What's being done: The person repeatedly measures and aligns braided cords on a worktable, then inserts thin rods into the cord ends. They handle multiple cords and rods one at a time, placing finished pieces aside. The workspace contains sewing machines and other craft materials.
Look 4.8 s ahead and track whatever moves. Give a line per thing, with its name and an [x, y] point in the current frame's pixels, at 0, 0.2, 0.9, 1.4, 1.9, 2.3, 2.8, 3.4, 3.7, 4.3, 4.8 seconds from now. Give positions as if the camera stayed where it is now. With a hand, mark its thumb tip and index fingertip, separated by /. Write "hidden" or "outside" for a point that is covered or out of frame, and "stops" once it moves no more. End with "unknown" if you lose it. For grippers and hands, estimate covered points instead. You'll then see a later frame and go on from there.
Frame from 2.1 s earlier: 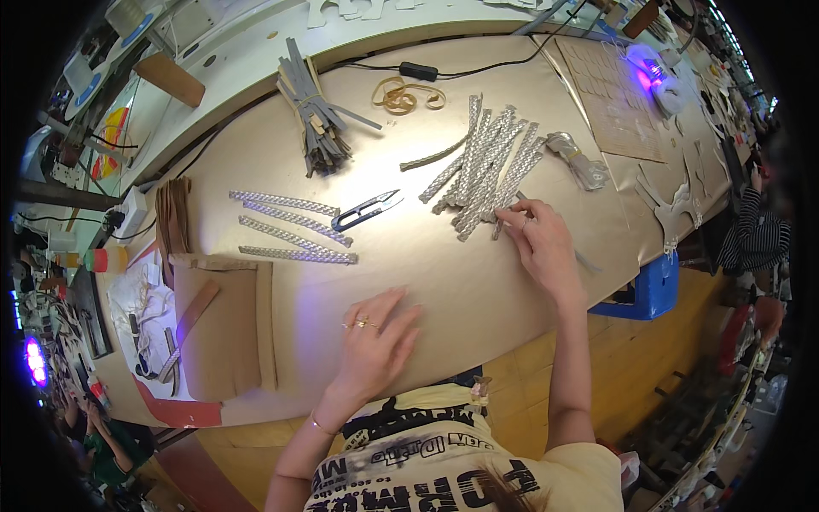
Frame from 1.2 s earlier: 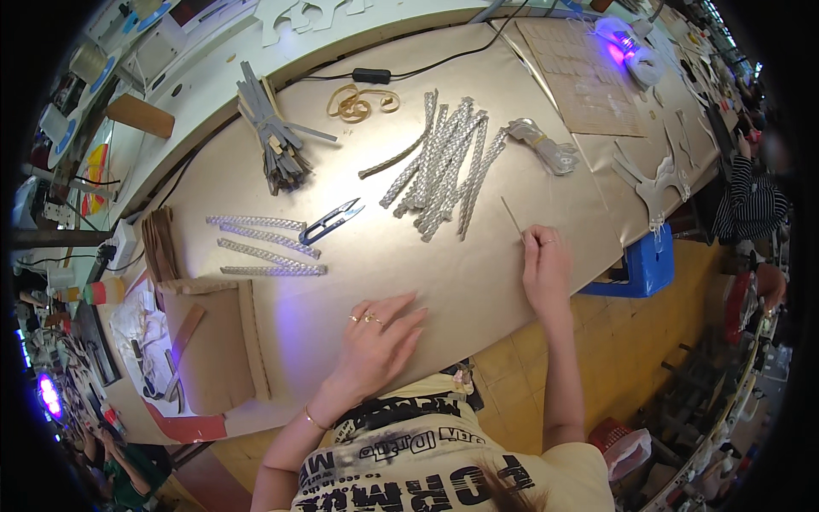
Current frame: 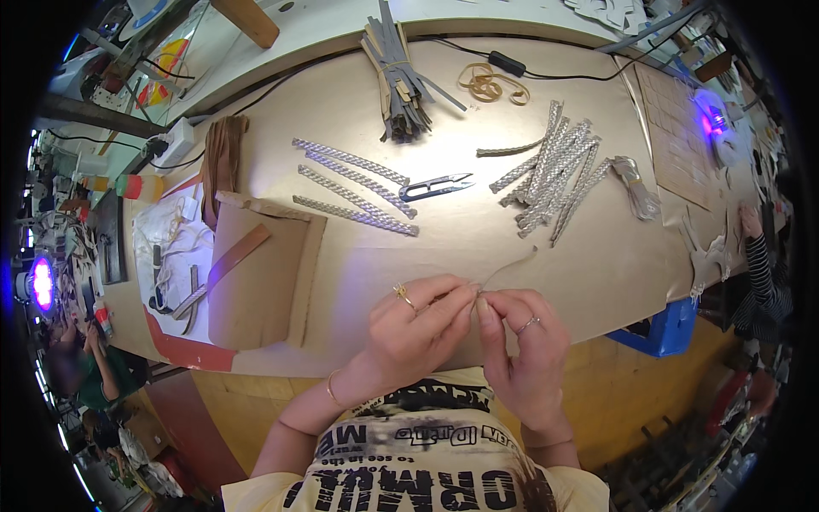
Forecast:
gray adhesive strip: [496, 269] [494, 260] [489, 252] [488, 252] [486, 252] [487, 252] [488, 261] [464, 283] [439, 267] [434, 277] [434, 277]
tan backing paper strip: hidden hidden hidden hidden hidden hidden hidden [498, 303] [590, 275] [479, 79] hidden
left hand: [461, 303]/[468, 286] [464, 310]/[476, 287] [464, 312]/[475, 288] [462, 312]/[476, 292] [460, 312]/[473, 289] [461, 312]/[472, 290] [465, 310]/[471, 292] [405, 268]/[419, 270] [352, 261]/[367, 269] [344, 282]/[344, 272] [383, 106]/[386, 108]
right hand: [483, 310]/[484, 300] [488, 309]/[488, 302] [492, 306]/[487, 301] [492, 307]/[486, 302] [489, 306]/[484, 304] [490, 306]/[484, 302] [486, 307]/[483, 303] [525, 318]/[520, 323] [669, 282]/[663, 283] [476, 84]/[490, 84] [415, 103]/[440, 101]

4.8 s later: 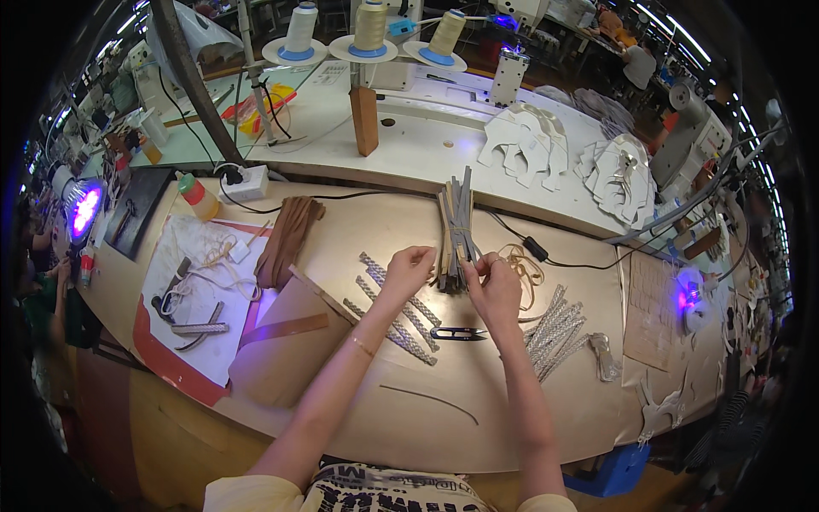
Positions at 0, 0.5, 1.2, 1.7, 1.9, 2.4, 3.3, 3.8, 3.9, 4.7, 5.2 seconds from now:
bundle of gray and tan strips: [457, 233] [457, 233] [448, 228] [445, 211] [449, 196] [438, 195] stops
gray adhesive strip: hidden hidden hidden hidden hidden hidden [479, 261] [448, 302] [462, 351] [479, 383] [490, 383]
left hand: [437, 253]/[435, 254] [448, 263]/[437, 262] [424, 248]/[416, 248] [413, 268]/[406, 273] [406, 288]/[400, 293] [420, 279]/[430, 283] [458, 256]/[450, 249] [428, 318]/[428, 299] [428, 346]/[428, 319] [449, 415]/[457, 406] [452, 406]/[466, 399]
right hand: [464, 263]/[481, 266] [458, 255]/[481, 245] [424, 216]/[479, 192] [427, 196]/[476, 182] [433, 181]/[481, 171] [434, 172]/[470, 162] [496, 286]/[509, 274] [459, 311]/[466, 300] [458, 349]/[467, 349] [462, 424]/[464, 411] [468, 418]/[472, 408]

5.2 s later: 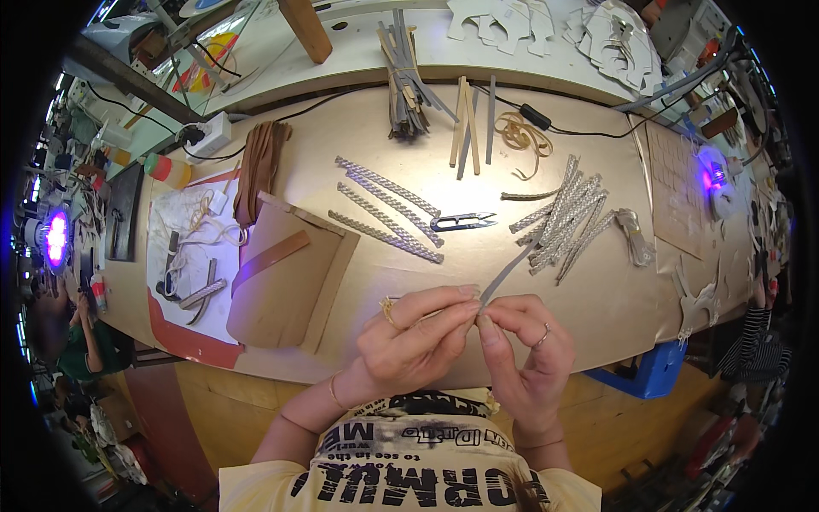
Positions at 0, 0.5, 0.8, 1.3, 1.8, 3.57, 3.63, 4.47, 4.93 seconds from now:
gray adhesive strip: [502, 275] [502, 263] [499, 267] [497, 274] [501, 262] [623, 308] stops
small hank of silver ribbon: [633, 237] [633, 237] [633, 237] [633, 237] [633, 237] [633, 237] [635, 239] [607, 140] [611, 137]
left hand: [459, 312]/[472, 300] [461, 305]/[467, 291] [458, 299]/[463, 282] [460, 299]/[465, 283] [462, 303]/[467, 286] [613, 251]/[612, 248] [611, 246]/[611, 245] [598, 148]/[592, 128] [482, 129]/[478, 121]
right hand: [481, 324]/[483, 311] [476, 315]/[479, 303] [478, 307]/[480, 299] [473, 308]/[478, 295] [475, 309]/[482, 296] [644, 456]/[644, 452] [646, 442]/[646, 438] [666, 378]/[666, 366] [640, 326]/[634, 322]

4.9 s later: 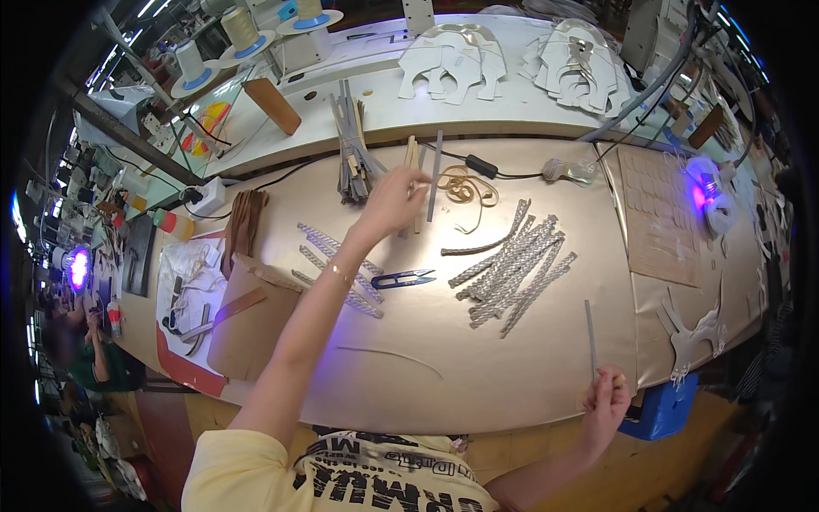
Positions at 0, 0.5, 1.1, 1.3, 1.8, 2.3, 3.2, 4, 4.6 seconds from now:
gray adhesive strip: [407, 197] [407, 197] [409, 209] [413, 235] [436, 230] [444, 234] [401, 250] [444, 246] [439, 244]
gray adhesive strip: [417, 185] [417, 185] [408, 221] [398, 260] [393, 219] [399, 204] stops
left hand: [427, 182]/[426, 174] [412, 236]/[407, 225] [393, 253]/[391, 254] [378, 282]/[378, 285] [375, 242]/[372, 243] [386, 268]/[380, 254] [371, 321]/[371, 305] [374, 330]/[393, 306] [374, 332]/[391, 307]
right hand: [606, 371]/[600, 367] [481, 345]/[481, 342] [421, 319]/[430, 310] [405, 311]/[419, 282] [447, 267]/[467, 265] [453, 284]/[460, 284] [407, 326]/[405, 314] stops

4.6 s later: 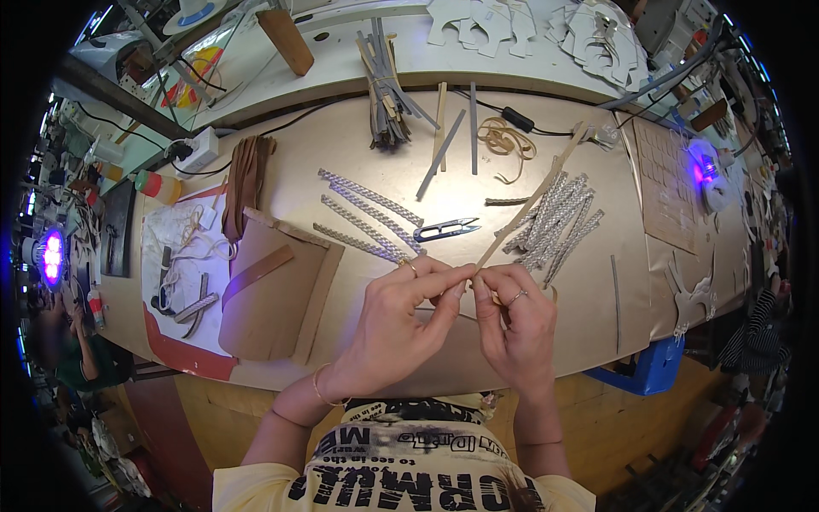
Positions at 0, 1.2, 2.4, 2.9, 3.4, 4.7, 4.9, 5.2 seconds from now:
gray adhesive strip: [534, 197] [537, 197] [648, 281] [638, 295] stops
tan backing paper strip: hidden hidden [446, 214] [445, 177] [524, 291] [567, 139] [510, 118] [505, 139]
right hand: [480, 284]/[477, 275] [481, 285]/[478, 281] [644, 325]/[636, 331] [636, 339]/[632, 356] [580, 335]/[613, 295] [554, 136]/[560, 161] [508, 111]/[514, 121] [490, 145]/[520, 125]

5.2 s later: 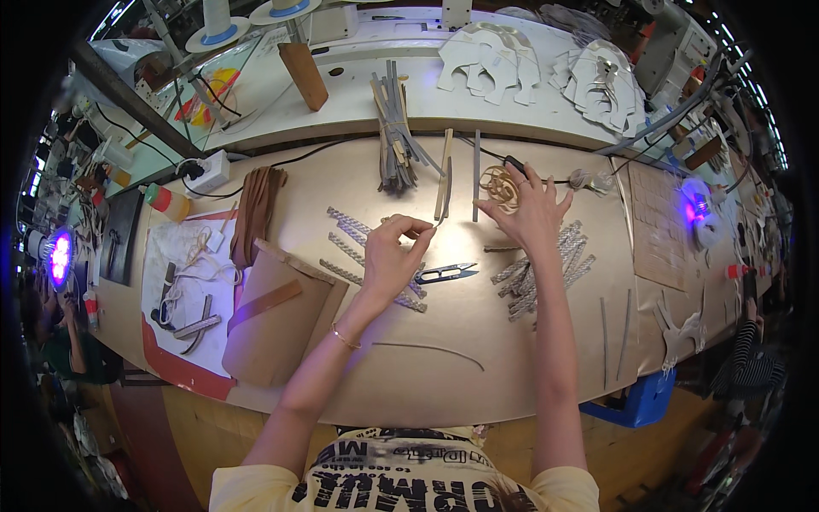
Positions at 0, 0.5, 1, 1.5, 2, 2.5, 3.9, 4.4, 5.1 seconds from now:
gray adhesive strip: [447, 195] [477, 251] [467, 237] [471, 241] [468, 245] [461, 279] [579, 351] stops
gray adhesive strip: [443, 173] [443, 173] [443, 173] [443, 173] [443, 173] [443, 173] [443, 173] [437, 194] [444, 218]
left hand: [429, 231]/[426, 230] [440, 275]/[443, 263] [438, 290]/[445, 276] [440, 289]/[446, 276] [442, 294]/[448, 279] [394, 233]/[409, 234] [430, 219]/[427, 205] [423, 223]/[421, 220] [412, 262]/[417, 244]
right hand: [491, 193]/[520, 173] [450, 281]/[447, 271] [453, 297]/[447, 286] [454, 298]/[449, 286] [456, 298]/[451, 290] [592, 359]/[575, 359] [553, 360]/[560, 335] [498, 320]/[497, 305] [429, 266]/[426, 252]

